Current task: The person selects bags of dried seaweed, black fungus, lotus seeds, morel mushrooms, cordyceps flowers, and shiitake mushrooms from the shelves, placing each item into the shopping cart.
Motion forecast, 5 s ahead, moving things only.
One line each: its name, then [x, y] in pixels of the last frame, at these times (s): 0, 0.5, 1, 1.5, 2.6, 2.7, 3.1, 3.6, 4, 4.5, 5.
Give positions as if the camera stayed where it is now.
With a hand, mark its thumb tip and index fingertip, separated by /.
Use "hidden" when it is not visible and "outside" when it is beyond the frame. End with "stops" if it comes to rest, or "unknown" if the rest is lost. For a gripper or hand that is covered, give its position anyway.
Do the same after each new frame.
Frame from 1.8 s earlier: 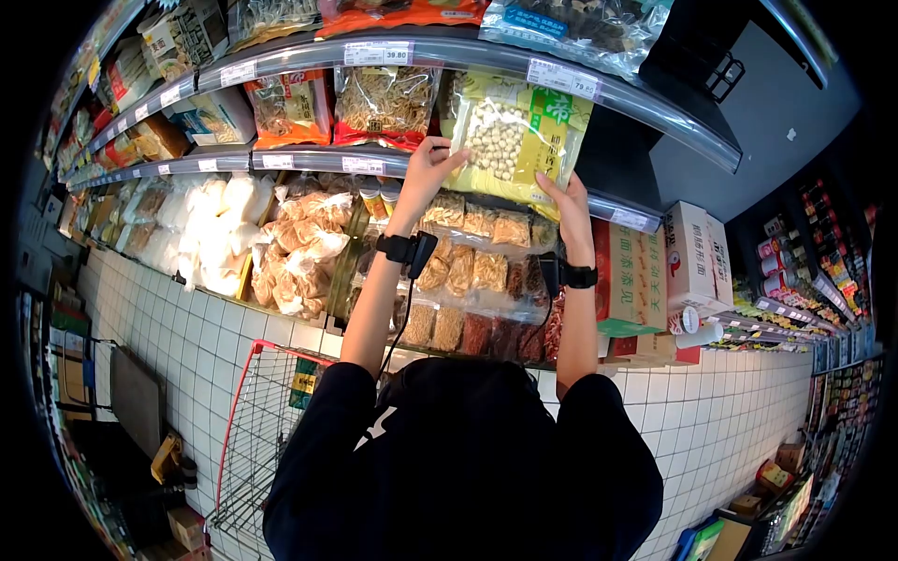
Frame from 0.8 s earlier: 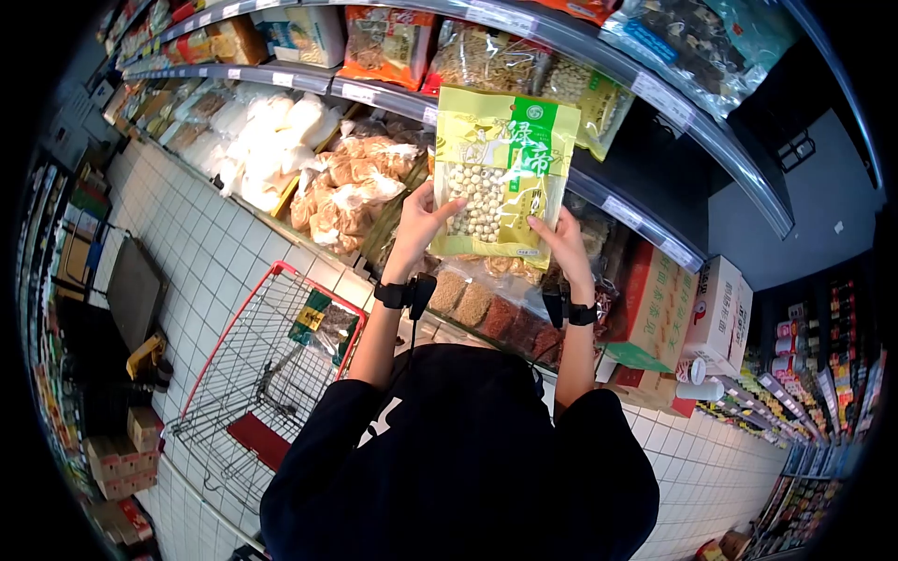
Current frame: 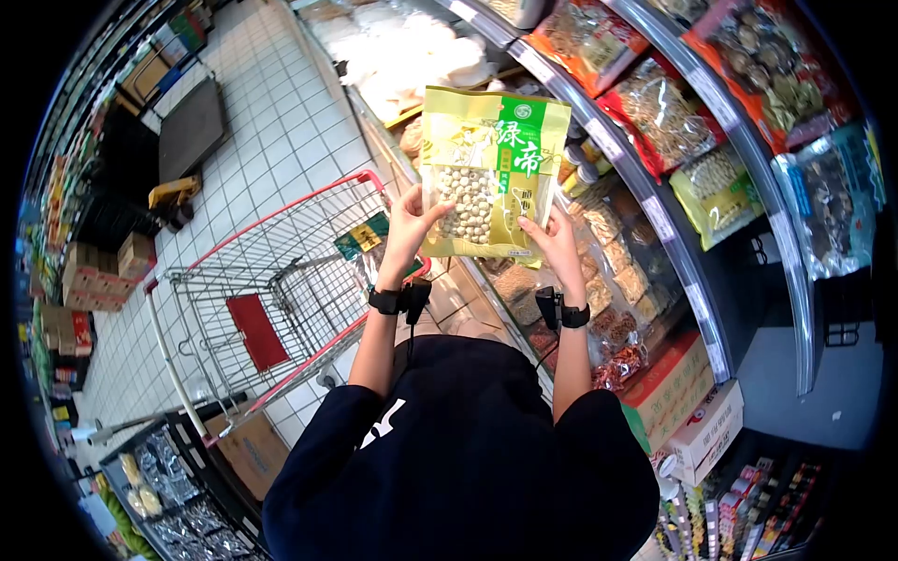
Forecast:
yellow-green bag of lotus seeds: [491, 174] [366, 197] [291, 242] [285, 279] [325, 276] stops
left hand: [452, 201]/[447, 182] [335, 231]/[331, 219] [276, 271]/[272, 263] [279, 296]/[272, 296] [323, 295]/[315, 291] [320, 298]/[315, 291] [328, 307]/[330, 302] [333, 292]/[337, 291] [373, 321]/[375, 314] [432, 264]/[434, 255] [565, 205]/[577, 201]
right hand: [521, 217]/[525, 199] [407, 215]/[408, 207] [327, 246]/[332, 243] [317, 275]/[326, 272] [372, 289]/[372, 282] [370, 288]/[371, 282] [373, 287]/[374, 280] [384, 258]/[386, 252] [426, 220]/[427, 211] [527, 194]/[520, 184] [641, 220]/[636, 208]

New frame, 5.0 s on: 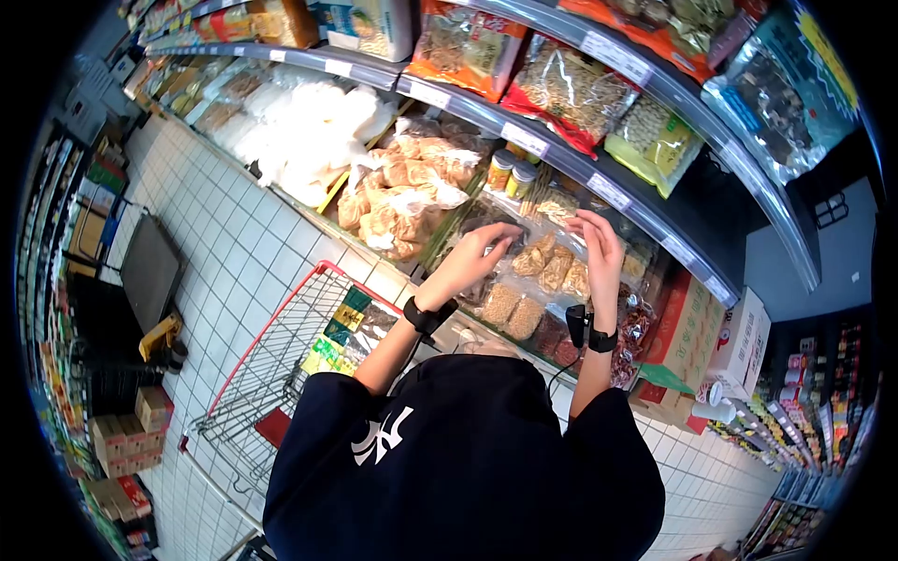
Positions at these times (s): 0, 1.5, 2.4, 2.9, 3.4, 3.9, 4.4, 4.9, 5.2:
yellow-green bag of lotus seeds: [655, 143] [656, 148] [673, 193] [621, 209] [521, 228] [395, 260] [316, 322] [292, 355] [297, 382]
left hand: [509, 239]/[519, 228] [630, 152]/[628, 144] [652, 186]/[643, 171] [598, 214]/[594, 196] [490, 238]/[487, 219] [370, 278]/[369, 261] [308, 343]/[306, 329] [290, 369]/[288, 364] [295, 389]/[292, 385]
right hand: [588, 220]/[578, 209] [680, 163]/[675, 157] [681, 230]/[682, 213] [635, 253]/[635, 235] [548, 265]/[558, 240] [430, 285]/[437, 260] [351, 331]/[351, 311] [349, 341]/[352, 330] [376, 347]/[380, 339]

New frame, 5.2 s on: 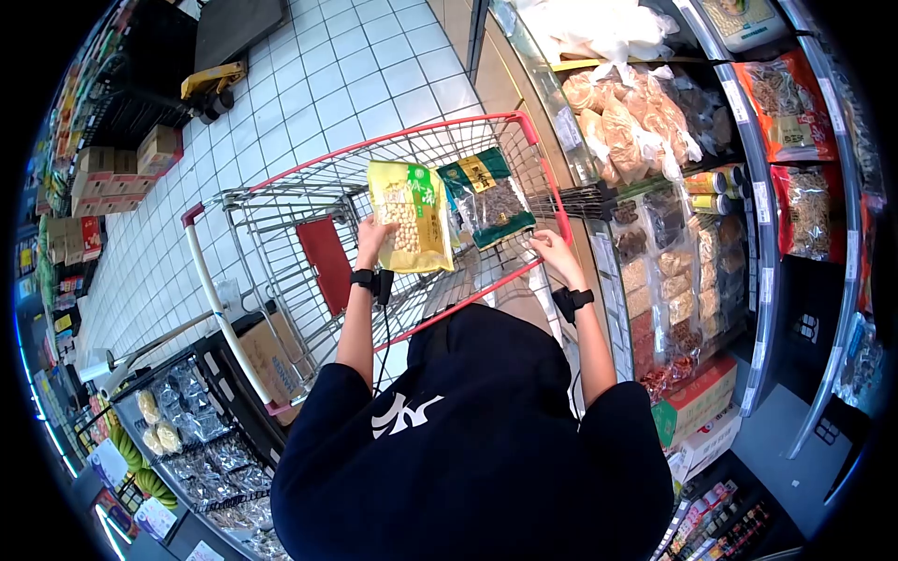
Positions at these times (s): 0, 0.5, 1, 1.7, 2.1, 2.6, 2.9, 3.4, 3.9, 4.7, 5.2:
yellow-green bag of lotus seeds: [411, 216] [418, 216] [420, 200] stops
left hand: [396, 220]/[392, 212] [409, 227]/[408, 226] [406, 232]/[405, 229] [452, 213]/[459, 210] [493, 217]/[503, 211] [602, 168]/[605, 163] [664, 187]/[667, 181] [676, 228]/[683, 226] [683, 284]/[692, 280] [689, 415]/[698, 404] [708, 417]/[717, 407]
right hand: [529, 238]/[532, 232] [531, 241]/[530, 236] [537, 248]/[537, 239] [564, 214]/[561, 204] [597, 220]/[595, 210] [705, 248]/[702, 232] [747, 306]/[748, 290] [732, 392]/[736, 378] [723, 461]/[729, 450] outside outside

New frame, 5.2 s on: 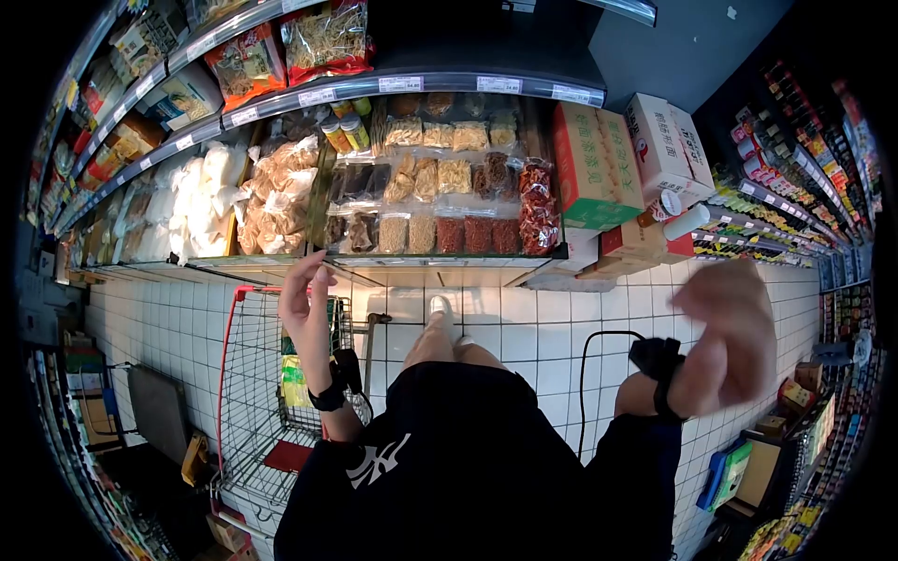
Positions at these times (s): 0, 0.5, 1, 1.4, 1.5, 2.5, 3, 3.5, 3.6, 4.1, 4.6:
left hand: [320, 267]/[319, 250] [287, 139]/[295, 125] [327, 30]/[331, 23] outside outside outside outside outside outside outside [426, 25]/[427, 15]
right hand: [678, 338]/[690, 307] [663, 86]/[659, 81] [564, 0]/outside outside outside outside outside outside outside outside [530, 45]/[540, 39]

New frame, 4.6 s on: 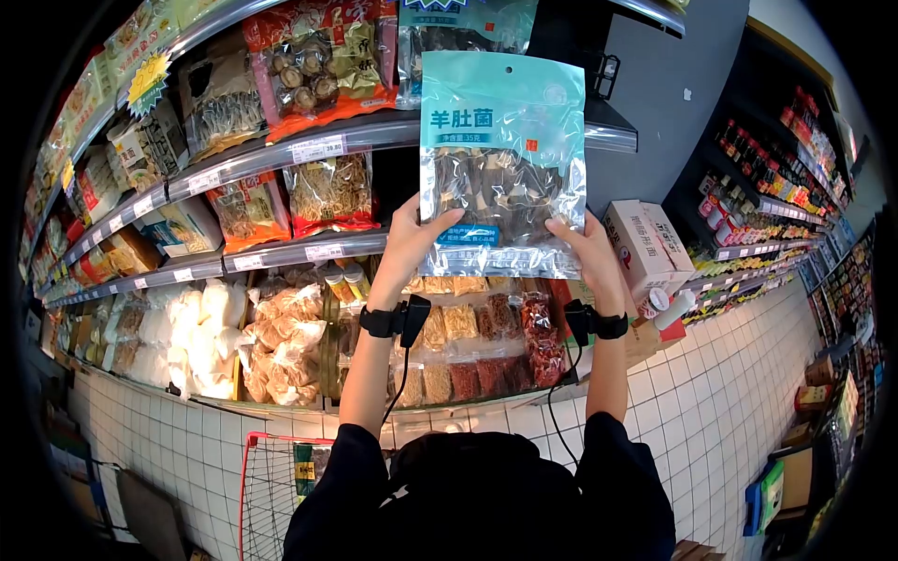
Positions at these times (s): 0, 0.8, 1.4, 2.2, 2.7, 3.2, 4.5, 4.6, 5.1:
teal bag of morel mushrooms: [502, 165] [532, 220] [456, 324] [263, 453] [232, 521] [283, 552] [321, 537] stops
left hand: [461, 210]/[456, 193] [477, 288]/[461, 266] [414, 401]/[400, 382] [277, 513]/[265, 495] [256, 558]/[253, 552] outside [322, 543]/[323, 539] [317, 542]/[319, 539] [279, 537]/[278, 531]
right hand: [552, 220]/[555, 207] [589, 293]/[593, 268] [535, 366]/[532, 337] [339, 457]/[329, 435] [267, 513]/[261, 498] [304, 532]/[303, 521] [334, 498]/[335, 495] [334, 498]/[335, 495] [320, 471]/[316, 468]

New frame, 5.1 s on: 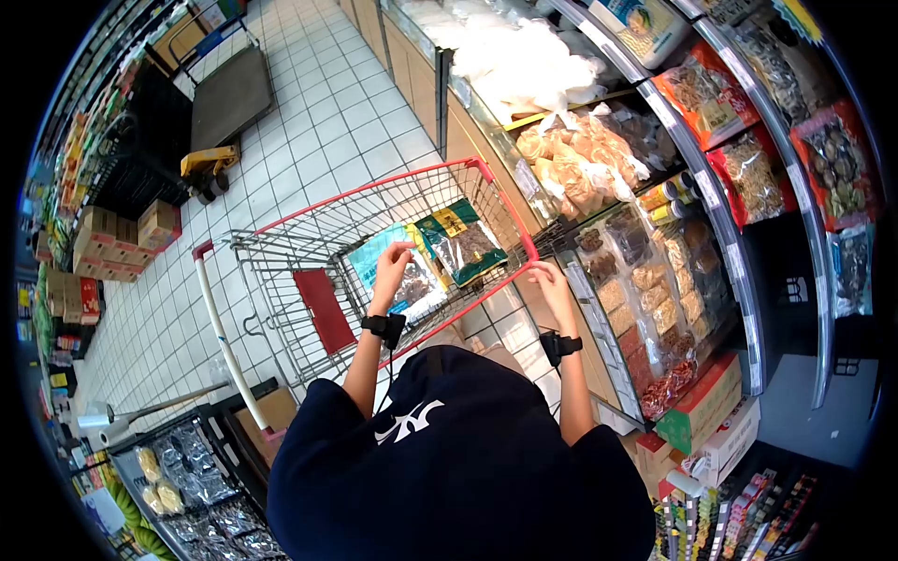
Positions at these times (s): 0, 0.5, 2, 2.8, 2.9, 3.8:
left hand: [408, 248]/[413, 243] [428, 243]/[431, 232] [663, 343]/[668, 329] [824, 291]/[826, 282] [832, 280]/[837, 270] [841, 248]/[842, 227]
right hand: [536, 267]/[532, 260] [621, 298]/[616, 289] [718, 448]/[720, 440] [816, 413]/[818, 401] [834, 398]/[835, 384] [852, 306]/[849, 302]

